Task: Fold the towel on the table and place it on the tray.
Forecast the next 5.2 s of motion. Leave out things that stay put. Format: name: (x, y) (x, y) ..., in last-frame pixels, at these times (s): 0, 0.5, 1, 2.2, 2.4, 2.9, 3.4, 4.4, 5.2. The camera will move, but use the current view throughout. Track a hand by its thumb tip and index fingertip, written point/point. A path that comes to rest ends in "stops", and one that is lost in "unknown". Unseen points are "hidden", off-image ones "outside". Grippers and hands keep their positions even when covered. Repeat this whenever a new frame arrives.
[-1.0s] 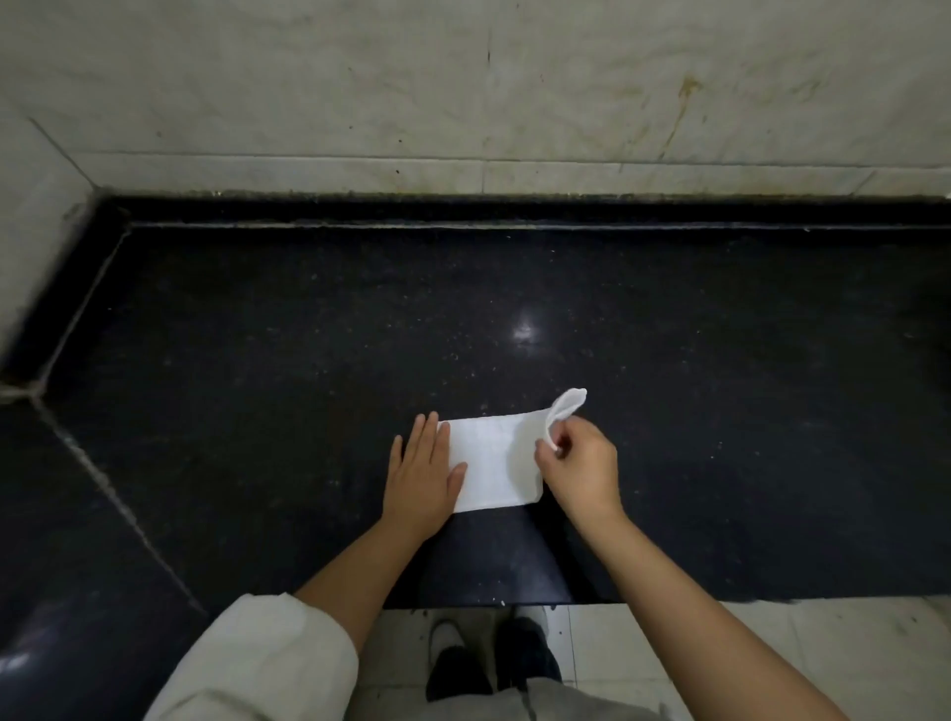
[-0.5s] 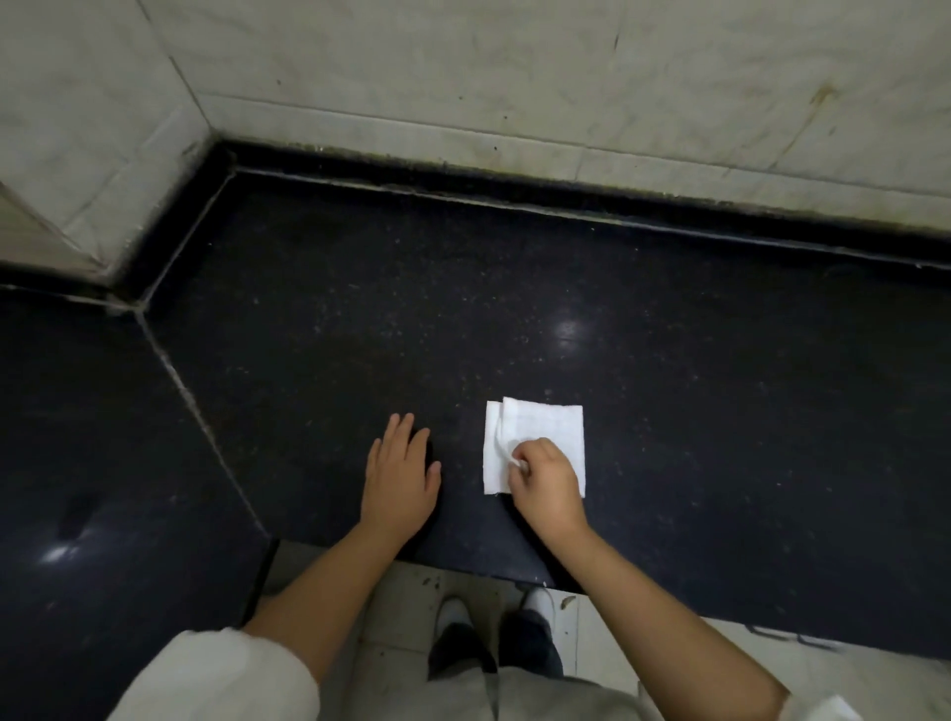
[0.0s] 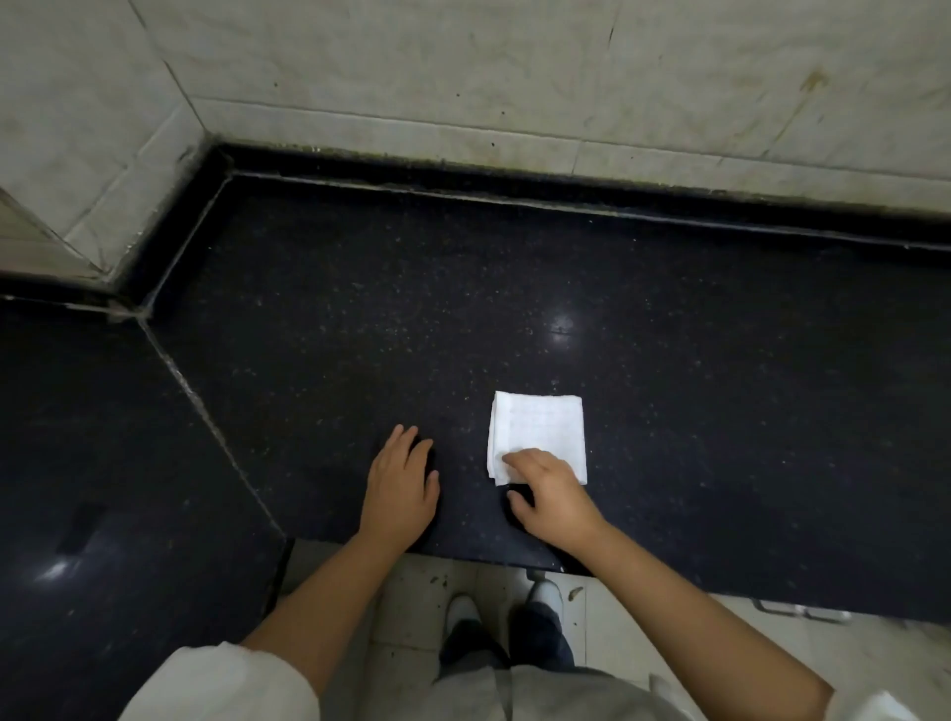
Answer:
small white towel: (538, 437) (536, 437) (786, 547) outside outside outside outside outside outside
left hand: (432, 465)/(425, 438) (531, 536)/(517, 512) (736, 523)/(730, 514) outside outside outside outside outside outside
right hand: (512, 489)/(505, 458) (590, 508)/(580, 505) (846, 539)/(813, 524) unknown

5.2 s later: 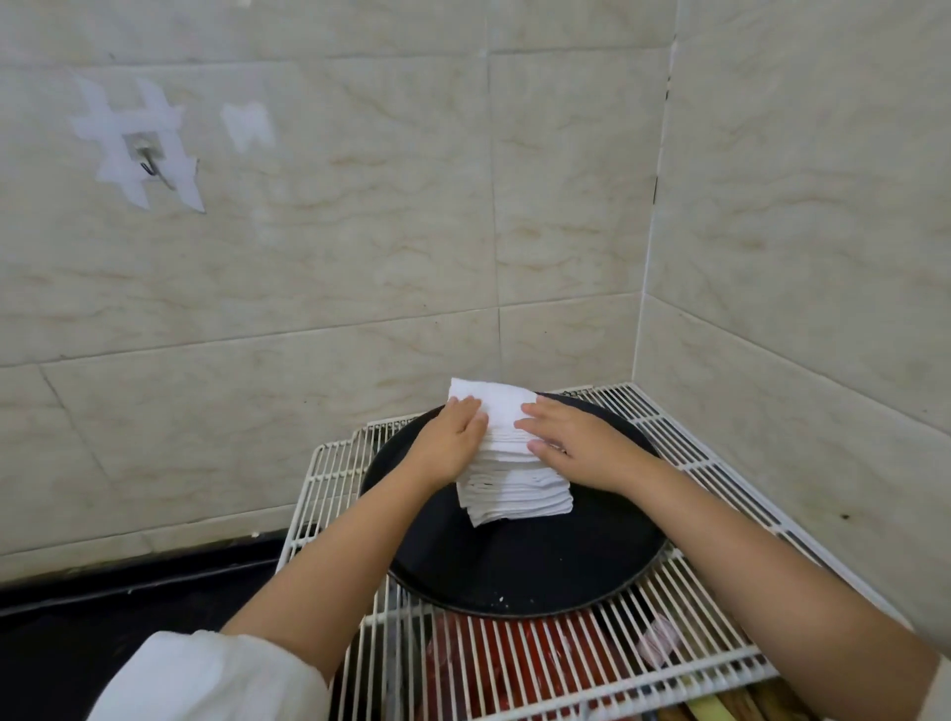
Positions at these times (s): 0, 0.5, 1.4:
left hand: (480, 407)/(476, 394) (492, 441)/(479, 428) (483, 454)/(468, 417)
right hand: (526, 439)/(510, 414) (554, 454)/(543, 439) (548, 432)/(546, 421)

